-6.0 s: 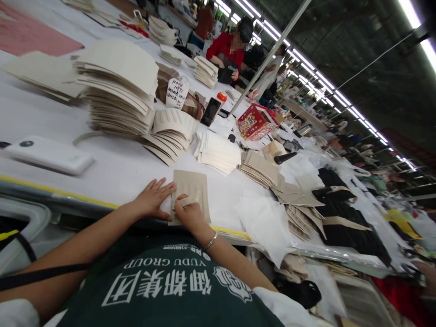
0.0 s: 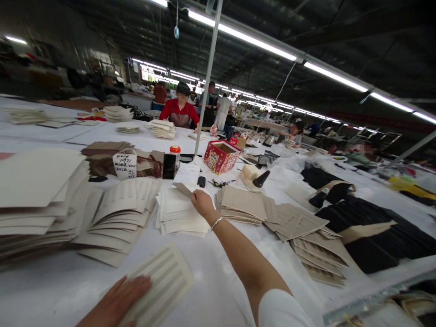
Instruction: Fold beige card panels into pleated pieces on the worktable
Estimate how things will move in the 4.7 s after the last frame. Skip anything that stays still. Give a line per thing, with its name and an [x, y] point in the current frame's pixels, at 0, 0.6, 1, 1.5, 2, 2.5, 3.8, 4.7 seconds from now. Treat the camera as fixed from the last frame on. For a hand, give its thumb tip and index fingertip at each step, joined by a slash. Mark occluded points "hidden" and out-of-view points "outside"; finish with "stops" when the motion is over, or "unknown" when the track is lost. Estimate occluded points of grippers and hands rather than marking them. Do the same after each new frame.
ribbed beige card panel: [158, 288] [129, 314] stops
beige sheet with white underside: [184, 191] [182, 275] [181, 307] [181, 312] [183, 311] [183, 312] [169, 326] outside
left hand: [141, 315]/[154, 283] [160, 314]/[160, 311] outside outside outside outside outside/[134, 299] outside
right hand: [194, 197]/[192, 197] [183, 310]/[180, 310] outside outside outside outside unknown

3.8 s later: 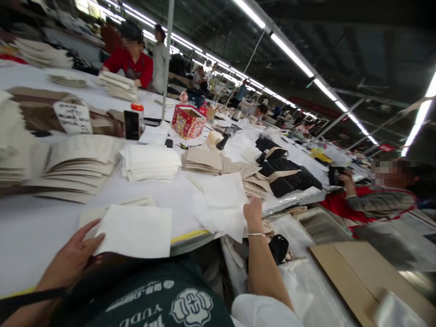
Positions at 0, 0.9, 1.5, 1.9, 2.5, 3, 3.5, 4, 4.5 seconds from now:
beige sheet with white underside: [135, 231] [140, 241] [133, 247] [125, 242] [125, 223] [123, 218] stops
left hand: [105, 233]/[101, 221] [106, 274]/[112, 265] [50, 300]/[64, 277] [103, 247]/[115, 239] [111, 233]/[108, 219] [113, 227]/[103, 218] stops

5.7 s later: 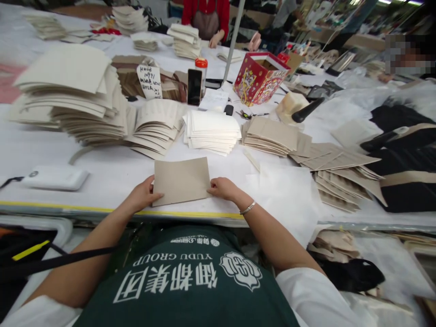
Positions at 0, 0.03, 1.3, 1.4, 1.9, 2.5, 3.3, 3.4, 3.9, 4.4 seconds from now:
left hand: [165, 194]/[162, 177] [165, 195]/[162, 177] [193, 206]/[197, 198] [193, 207]/[196, 199] [207, 203]/[209, 198] [210, 190]/[207, 192] [208, 189]/[209, 188] [206, 192]/[209, 192] [203, 196]/[212, 193] [203, 195]/[210, 190]
right hand: [210, 190]/[212, 191] [210, 190]/[212, 191] [210, 189]/[212, 190] [210, 189]/[211, 190] [208, 181]/[214, 188] [210, 178]/[215, 180] [209, 178]/[215, 178] [211, 180]/[215, 180] [213, 179]/[216, 181] [213, 174]/[214, 175]

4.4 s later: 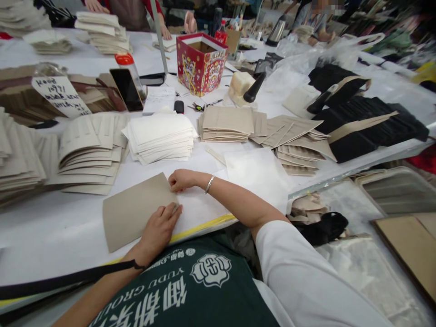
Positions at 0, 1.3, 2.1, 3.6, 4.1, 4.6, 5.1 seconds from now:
beige sheet with white underside: [138, 210] [139, 209] [135, 212] [121, 223] stops
left hand: [170, 218]/[179, 208] [173, 206]/[176, 207] [173, 205]/[175, 201] [139, 236]/[139, 234] [153, 230]/[146, 221] [151, 224]/[147, 213] [142, 215]/[144, 207]
right hand: [175, 191]/[176, 192] [171, 184]/[171, 185] [166, 176]/[167, 170] [160, 226]/[159, 224] [157, 222]/[153, 218] [156, 217]/[152, 213] [152, 210]/[147, 205]

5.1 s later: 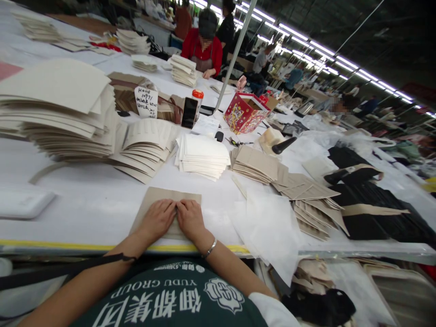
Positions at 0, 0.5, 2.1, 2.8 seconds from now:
left hand: [172, 212]/[173, 205] [161, 202]/[162, 198] [174, 204]/[177, 194] [195, 214]/[200, 205]

